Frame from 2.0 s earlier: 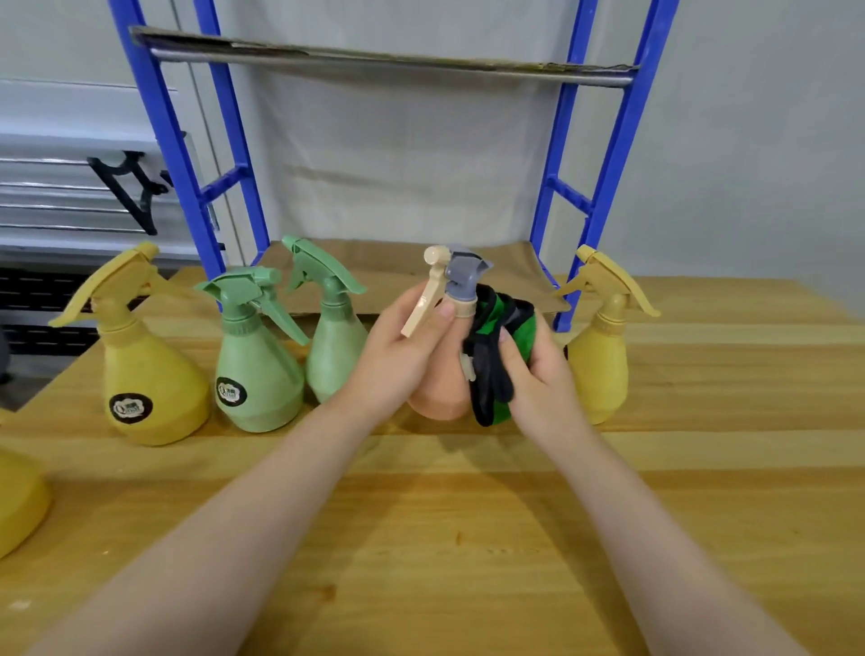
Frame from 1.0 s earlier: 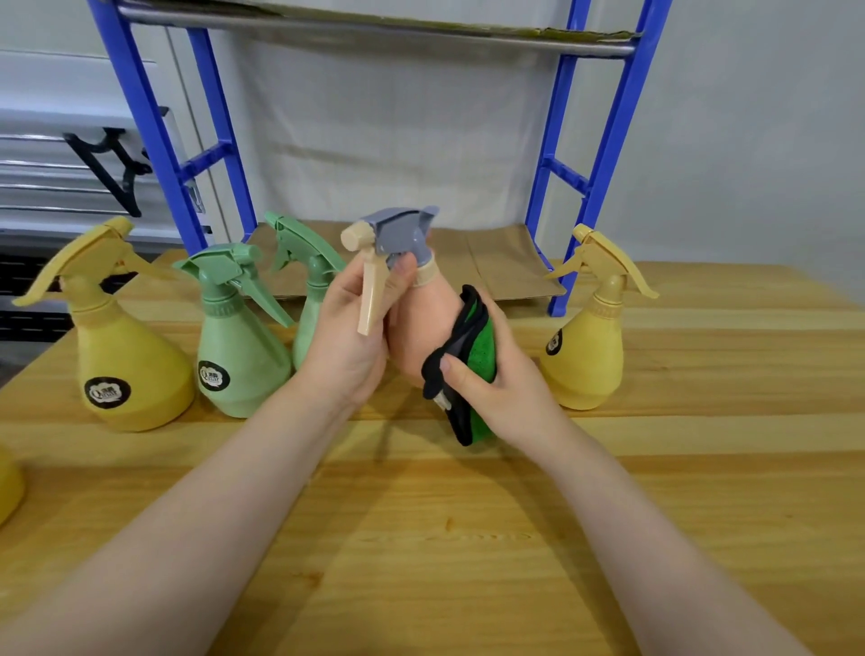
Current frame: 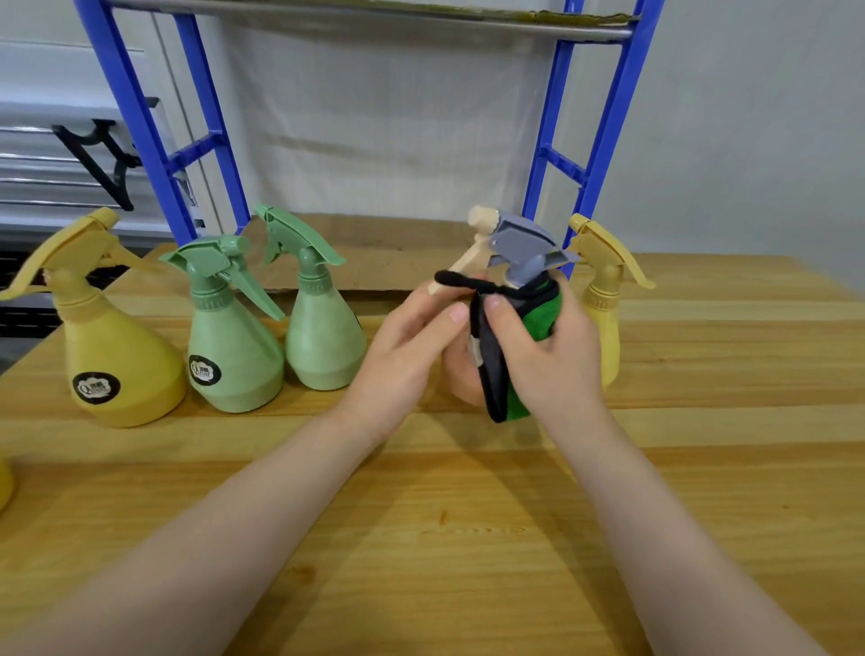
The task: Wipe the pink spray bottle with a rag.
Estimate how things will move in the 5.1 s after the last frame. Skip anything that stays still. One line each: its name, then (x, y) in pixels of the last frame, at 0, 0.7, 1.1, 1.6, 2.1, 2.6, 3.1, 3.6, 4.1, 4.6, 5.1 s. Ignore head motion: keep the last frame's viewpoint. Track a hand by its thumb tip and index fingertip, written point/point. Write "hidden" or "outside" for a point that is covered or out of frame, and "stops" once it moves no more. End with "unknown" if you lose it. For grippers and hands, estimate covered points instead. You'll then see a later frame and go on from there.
pink spray bottle: (489, 331) (461, 310) (442, 311) (466, 357) (487, 318) (441, 308) (445, 335) (454, 367) (472, 311) (419, 312) (449, 372)
green and black rag: (511, 338) (478, 350) (478, 361) (486, 374) (493, 354) (466, 361) (469, 375) (481, 373) (474, 360) (464, 378) (472, 402)
left hand: (465, 306)/(476, 281) (452, 277)/(460, 275) (415, 241)/(439, 239) (470, 299)/(500, 295) (498, 323)/(483, 291) (404, 240)/(406, 228) (440, 269)/(449, 271) (461, 291)/(482, 295) (471, 295)/(467, 294) (364, 225)/(389, 228) (458, 287)/(478, 303)
right hand: (485, 301)/(504, 287) (443, 333)/(476, 278) (449, 352)/(479, 279) (453, 334)/(462, 301) (463, 328)/(487, 294) (433, 360)/(471, 284) (440, 354)/(452, 306) (457, 329)/(460, 300) (442, 337)/(455, 303) (434, 366)/(459, 298) (432, 365)/(443, 336)

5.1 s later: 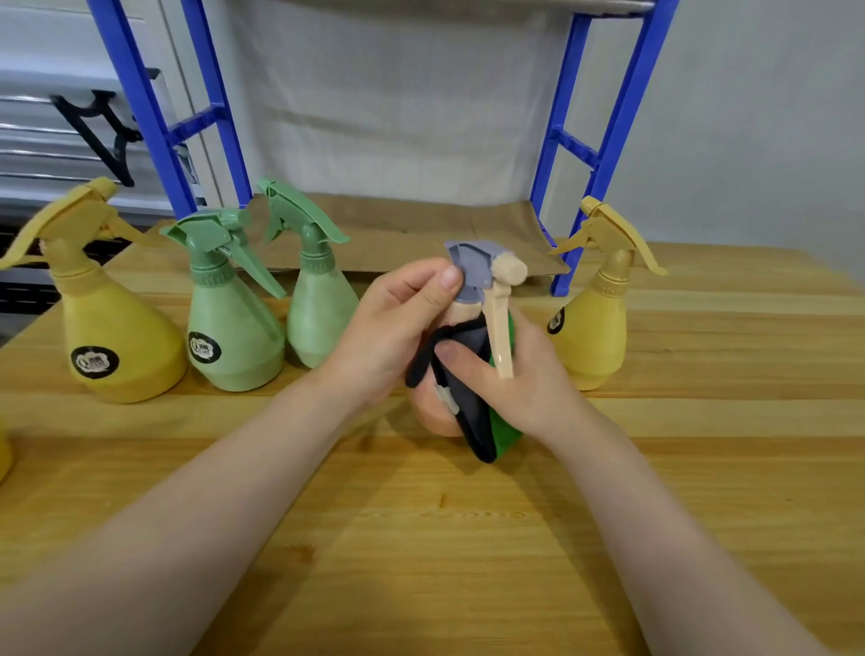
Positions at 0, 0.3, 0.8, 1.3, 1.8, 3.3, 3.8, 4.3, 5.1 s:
pink spray bottle: (453, 354) (451, 360) (460, 319) (432, 284) (441, 288) (448, 318) (431, 365) (452, 397) (476, 375)
green and black rag: (476, 385) (475, 374) (484, 346) (469, 356) (478, 393) (512, 380) (535, 308) (521, 314) (543, 308)
left hand: (465, 267)/(485, 284) (470, 275)/(489, 277) (482, 288)/(484, 273) (395, 210)/(415, 196) (401, 218)/(424, 188) (477, 258)/(475, 247) (460, 276)/(482, 268) (490, 315)/(501, 338) (513, 331)/(501, 321)
right hand: (435, 347)/(447, 318) (447, 323)/(457, 306) (439, 325)/(476, 291) (450, 331)/(472, 279) (498, 280)/(436, 288) (481, 294)/(468, 344) (565, 253)/(515, 241) (489, 272)/(512, 282) (489, 289)/(517, 260)

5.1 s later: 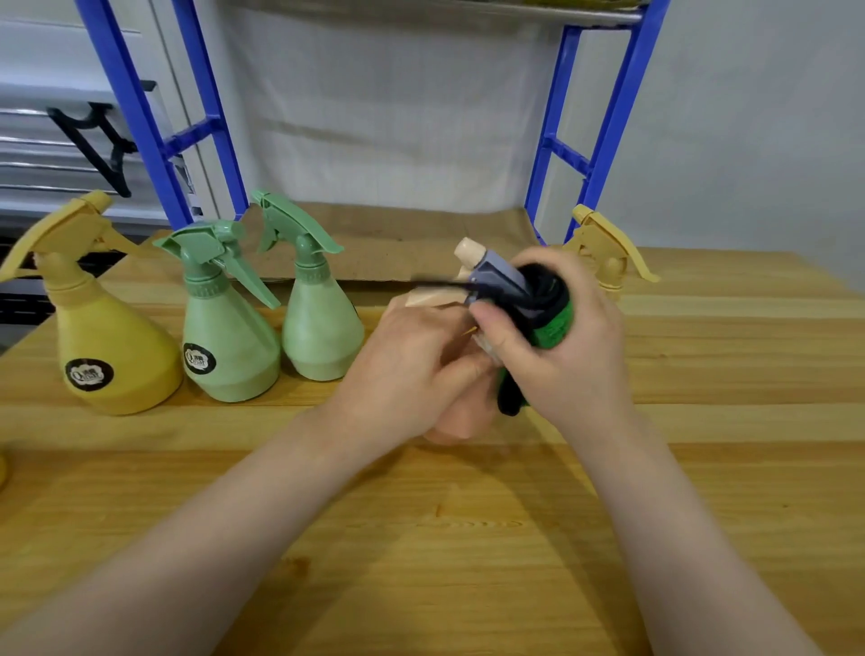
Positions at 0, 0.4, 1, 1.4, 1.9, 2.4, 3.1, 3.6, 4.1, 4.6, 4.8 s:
pink spray bottle: (470, 385) (464, 372) (451, 409) (468, 427) (431, 363) (461, 308) (434, 318) (427, 361) (431, 380) (435, 375) (440, 360)
green and black rag: (535, 318) (531, 323) (549, 317) (542, 314) (568, 314) (505, 340) (523, 334) (507, 344) (515, 361) (509, 361) (544, 354)
left hand: (506, 341)/(495, 330) (504, 344)/(486, 342) (480, 325)/(509, 324) (478, 347)/(495, 353) (463, 308)/(458, 292) (464, 330)/(442, 310) (485, 320)/(451, 302) (469, 314)/(448, 302) (471, 319)/(453, 305) (469, 308)/(459, 297) (477, 299)/(464, 297)
right hand: (482, 300)/(509, 270) (481, 293)/(516, 296) (544, 265)/(515, 296) (519, 270)/(513, 284) (624, 240)/(552, 245) (460, 315)/(494, 295) (509, 275)/(522, 278) (478, 272)/(470, 286) (472, 296)/(455, 301) (463, 288)/(453, 297) (495, 288)/(495, 316)

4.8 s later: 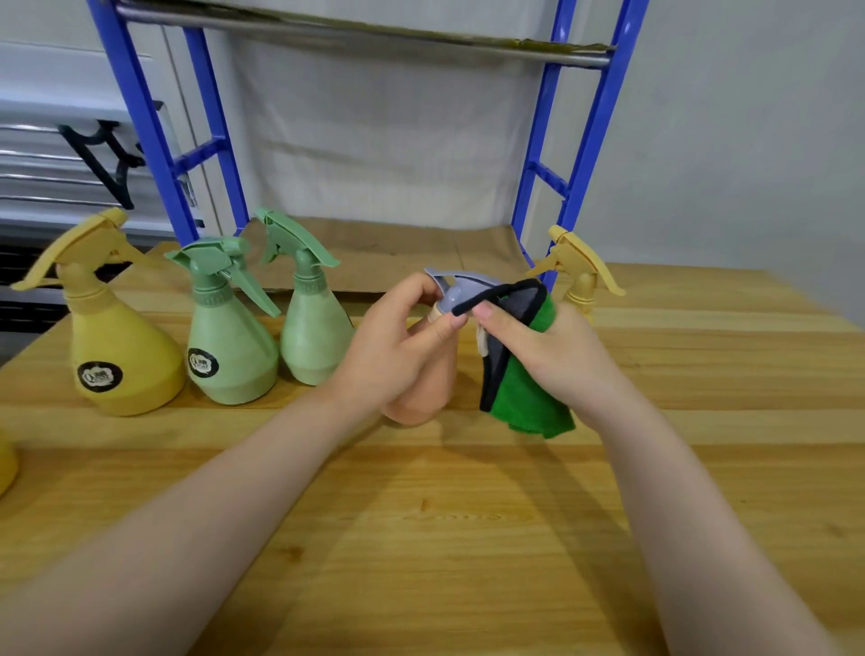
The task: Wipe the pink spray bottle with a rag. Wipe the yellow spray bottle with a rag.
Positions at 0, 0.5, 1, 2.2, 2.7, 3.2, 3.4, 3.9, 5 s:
pink spray bottle: (427, 365) (485, 331) (489, 331) (491, 319) stops
green and black rag: (519, 358) (581, 435) (580, 439) (296, 456) (270, 451) (377, 397) (439, 384) (453, 401) (429, 357)
yellow spray bottle: (7, 464) (7, 464) (7, 464) (7, 464) outside (85, 450) (222, 436) (390, 380) (376, 321)
left hand: (461, 309)/(450, 308) (491, 275)/(490, 273) (503, 289)/(483, 265) outside outside (45, 402)/(31, 365) (217, 397)/(199, 349) (399, 340)/(401, 313) (352, 261)/(364, 246)
right hand: (476, 299)/(476, 325) (526, 399)/(548, 370) (539, 415)/(548, 367) (305, 440)/(273, 404) (249, 411)/(246, 403) (394, 406)/(363, 361) (453, 380)/(426, 340) (465, 397)/(458, 328) (434, 347)/(414, 319)

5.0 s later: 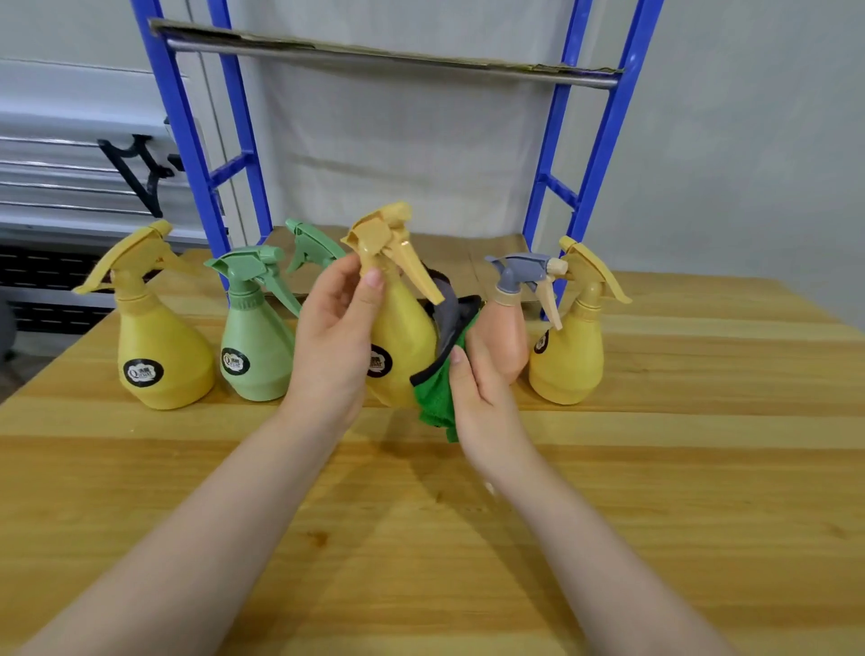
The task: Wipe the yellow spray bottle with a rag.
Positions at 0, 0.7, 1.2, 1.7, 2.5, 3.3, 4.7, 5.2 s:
green and black rag: (446, 358) (428, 365) (442, 375) (449, 388) (444, 366) (452, 424) (480, 376) (477, 425)
yellow spray bottle: (396, 325) (409, 336) (406, 335) (412, 342) (435, 380) (439, 452) (451, 376) (435, 371)
left hand: (377, 269)/(388, 255) (425, 325)/(409, 308) (399, 298)/(383, 290) (409, 302)/(390, 287) (419, 327)/(429, 306) (450, 368)/(442, 293) (485, 355)/(431, 251) (464, 307)/(388, 244)
right hand: (451, 349)/(433, 323) (396, 366)/(412, 322) (407, 404)/(432, 346) (411, 412)/(443, 384) (406, 353)/(409, 350) (402, 426)/(395, 407) (427, 393)/(456, 336) (413, 459)/(457, 381)

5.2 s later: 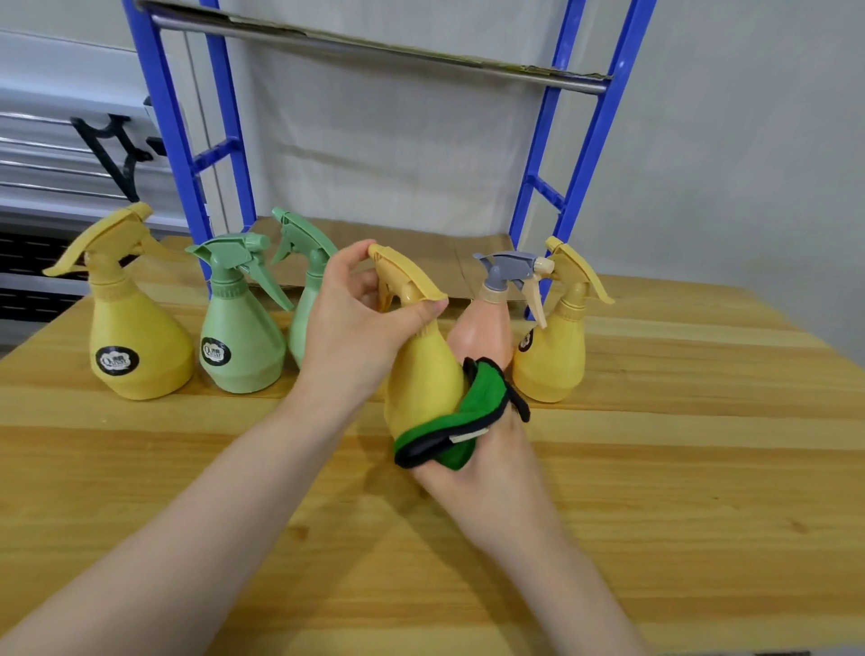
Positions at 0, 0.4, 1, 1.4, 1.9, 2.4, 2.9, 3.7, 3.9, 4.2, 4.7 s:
green and black rag: (462, 419) (467, 369) (490, 354) (490, 387) (571, 385) (524, 424) (525, 454) (500, 347) (474, 352) (459, 355) (508, 343)
yellow spray bottle: (422, 365) (440, 335) (472, 354) (460, 349) (480, 340) (473, 356) (469, 375) (435, 417) (422, 448) (407, 454) (417, 457)
left hand: (453, 302)/(378, 237) (473, 332)/(400, 258) (449, 308)/(441, 312) (403, 295)/(405, 300) (384, 285)/(395, 288) (384, 284)/(384, 287) (424, 305)/(407, 310) (445, 338)/(436, 334) (423, 330)/(427, 339) (425, 328)/(429, 342) (396, 404)/(443, 393)
right hand: (398, 453)/(443, 376) (414, 396)/(460, 338) (444, 363)/(482, 339) (439, 414)/(504, 382) (487, 387)/(529, 344) (520, 344)/(468, 363) (511, 370)/(467, 436) (460, 344)/(454, 366) (420, 357)/(425, 350) (410, 362)/(425, 333) (474, 301)/(470, 339)

